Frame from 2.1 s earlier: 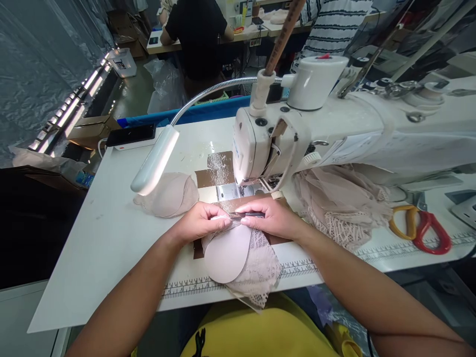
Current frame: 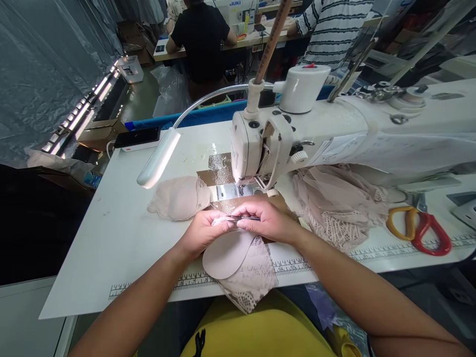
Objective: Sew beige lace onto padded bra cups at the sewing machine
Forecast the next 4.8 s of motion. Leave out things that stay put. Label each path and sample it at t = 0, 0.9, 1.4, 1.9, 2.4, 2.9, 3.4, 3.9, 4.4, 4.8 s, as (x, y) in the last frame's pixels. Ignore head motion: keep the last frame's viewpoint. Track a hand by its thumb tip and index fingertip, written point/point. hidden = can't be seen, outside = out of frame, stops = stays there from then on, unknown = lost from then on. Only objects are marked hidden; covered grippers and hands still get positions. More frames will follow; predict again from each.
small dark thread snips: (244, 218) (246, 241) (230, 210) (236, 216) (233, 208) (233, 203) (231, 211) (226, 206) (234, 208) (236, 209)
padded bra cup with beige lace: (239, 262) (256, 259) (259, 266) (261, 260) stops
padded bra cup with beige lace: (179, 198) (187, 215) (195, 237) (197, 237) (205, 244) (202, 240) (204, 244) (204, 245) (208, 241) (209, 240)
left hand: (235, 223)/(234, 224) (201, 197)/(200, 189) (214, 206)/(210, 211) (201, 216)/(204, 209) (219, 218)/(219, 212) (219, 211)/(219, 215) (222, 215)/(224, 218) (224, 215)/(226, 220) (204, 218)/(210, 216) (203, 211)/(201, 217)
right hand: (238, 222)/(231, 218) (257, 238)/(257, 245) (220, 219)/(227, 220) (229, 223)/(236, 227) (224, 213)/(229, 220) (232, 205)/(222, 198) (224, 216)/(218, 210) (222, 215)/(219, 207) (225, 214)/(227, 217) (227, 213)/(228, 216)

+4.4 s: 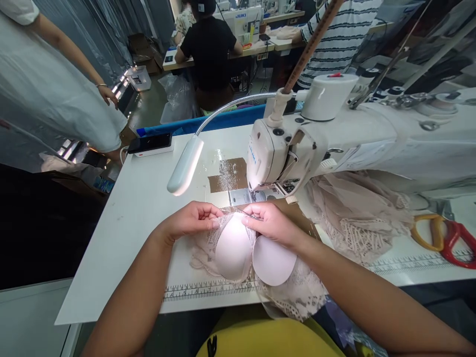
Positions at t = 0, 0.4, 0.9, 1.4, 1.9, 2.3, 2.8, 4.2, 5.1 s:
small dark thread snips: (251, 214) (253, 215) (254, 215) (274, 239) (267, 215) (266, 234) (274, 224) (264, 220) (262, 221)
padded bra cup with beige lace: (283, 270) (283, 270) (283, 270) (302, 286) (291, 278) stops
padded bra cup with beige lace: (227, 248) (228, 247) (228, 247) (232, 238) (226, 237) (229, 238) (252, 213) (246, 199) (249, 196)
left hand: (220, 224)/(225, 222) (218, 217)/(217, 223) (227, 224)/(223, 227) (232, 211)/(228, 216) (226, 225)/(223, 230) (231, 226)/(229, 229) (245, 193)/(247, 190) (248, 209)/(247, 204) (252, 209)/(255, 202)
right hand: (242, 220)/(242, 223) (244, 220)/(243, 222) (245, 219)/(245, 222) (266, 243)/(278, 250) (268, 218)/(254, 209) (263, 235)/(242, 226) (274, 221)/(268, 223) (263, 222)/(259, 212) (267, 221)/(259, 213)

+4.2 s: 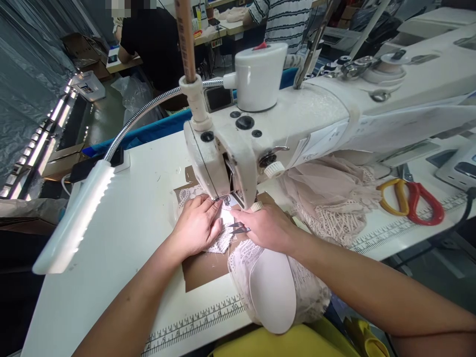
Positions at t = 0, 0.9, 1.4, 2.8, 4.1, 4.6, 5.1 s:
small dark thread snips: (239, 227) (238, 228) (238, 228) hidden (351, 185) (414, 277) outside
padded bra cup with beige lace: (277, 284) (277, 284) (277, 284) (121, 232) (138, 192) stops
padded bra cup with beige lace: (205, 218) (203, 217) (202, 214) (44, 250) (77, 247) (68, 249) (68, 249)
padded bra cup with beige lace: hidden hidden hidden hidden hidden (423, 267) (368, 339)
left hand: (220, 219)/(220, 212) (223, 220)/(227, 209) (217, 216)/(221, 210) (34, 271)/(31, 277) (140, 233)/(143, 215) (257, 270)/(264, 242) outside
right hand: (239, 229)/(234, 219) (243, 228)/(234, 219) (245, 226)/(231, 214) (147, 260)/(115, 255) (358, 188)/(350, 186) (393, 272)/(394, 284) unknown

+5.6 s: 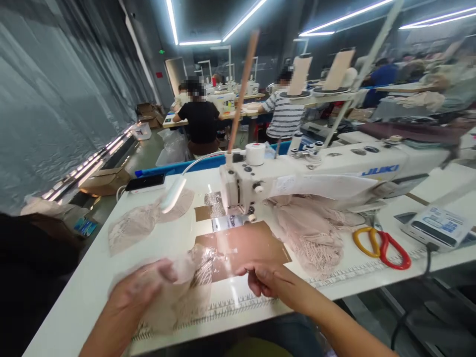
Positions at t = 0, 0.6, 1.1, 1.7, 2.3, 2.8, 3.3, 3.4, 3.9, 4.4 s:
small dark thread snips: (273, 303) (223, 268) (205, 279) (271, 245) stops
padded bra cup with beige lace: (186, 273) (189, 276) (189, 306) (203, 301) (224, 301) (232, 298) (280, 277) (213, 312) (237, 335) (222, 312)
padded bra cup with beige lace: (170, 305) (152, 267) (163, 258) (163, 258) (163, 258) (167, 244) (116, 268) stops
left hand: (158, 275)/(167, 265) (184, 286)/(190, 255) (196, 306)/(203, 288) (207, 330)/(221, 310) (184, 224)/(173, 208) (175, 252)/(181, 245) (167, 301)/(162, 254) (207, 354)/(211, 279) outside/(227, 305) (215, 316)/(226, 310)
right hand: (257, 265)/(241, 280) (217, 273)/(209, 269) (192, 287)/(198, 291) (236, 292)/(228, 265) (228, 303)/(234, 301) (240, 289)/(229, 282) (263, 315)/(254, 306) (235, 342)/(231, 346) (232, 305)/(237, 305) (234, 303)/(221, 293)

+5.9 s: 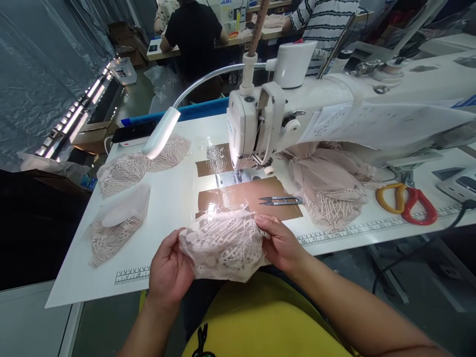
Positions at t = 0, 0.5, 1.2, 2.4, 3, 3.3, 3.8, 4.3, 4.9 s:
padded bra cup with beige lace: (223, 245) (219, 240) (224, 263) (229, 264) (231, 265) (232, 265) (235, 263) (164, 209) (211, 195)
left hand: (177, 229)/(196, 228) (227, 254)/(223, 225) (215, 273)/(217, 236) (215, 251)/(216, 258) (221, 254)/(221, 253) (222, 244)/(221, 251) (231, 243)/(228, 250) (165, 191)/(162, 194) (246, 206)/(238, 214)
right hand: (253, 217)/(254, 228) (242, 229)/(241, 241) (222, 260)/(226, 265) (229, 243)/(225, 236) (227, 245)/(231, 254) (230, 242)/(227, 245) (233, 240)/(240, 245) (263, 204)/(258, 206) (248, 202)/(246, 204)

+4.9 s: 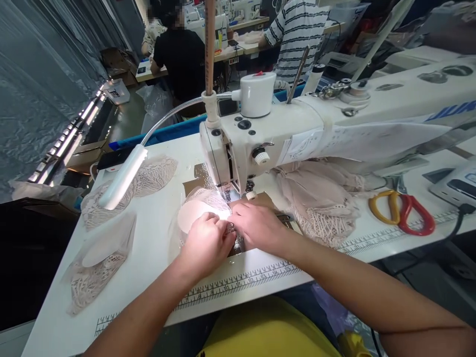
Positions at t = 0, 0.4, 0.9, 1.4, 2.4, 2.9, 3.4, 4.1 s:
padded bra cup with beige lace: (199, 218) (207, 226) (204, 214) (204, 212) (183, 239) (179, 237) (106, 262) (55, 329)
padded bra cup with beige lace: (100, 261) (100, 261) (100, 261) (100, 261) (71, 289) (215, 329) (316, 249) (226, 315)
left hand: (233, 231)/(226, 240) (223, 218)/(229, 210) (224, 209)/(229, 202) (221, 206)/(227, 198) (67, 281)/(85, 270) (178, 261)/(185, 239) (149, 283)/(138, 247) outside/(214, 280)
right hand: (237, 224)/(236, 226) (239, 215)/(232, 215) (239, 210)/(231, 207) (244, 212)/(231, 208) (240, 209)/(240, 204) (218, 316)/(205, 285) (288, 311)/(278, 308) (221, 291)/(228, 288)

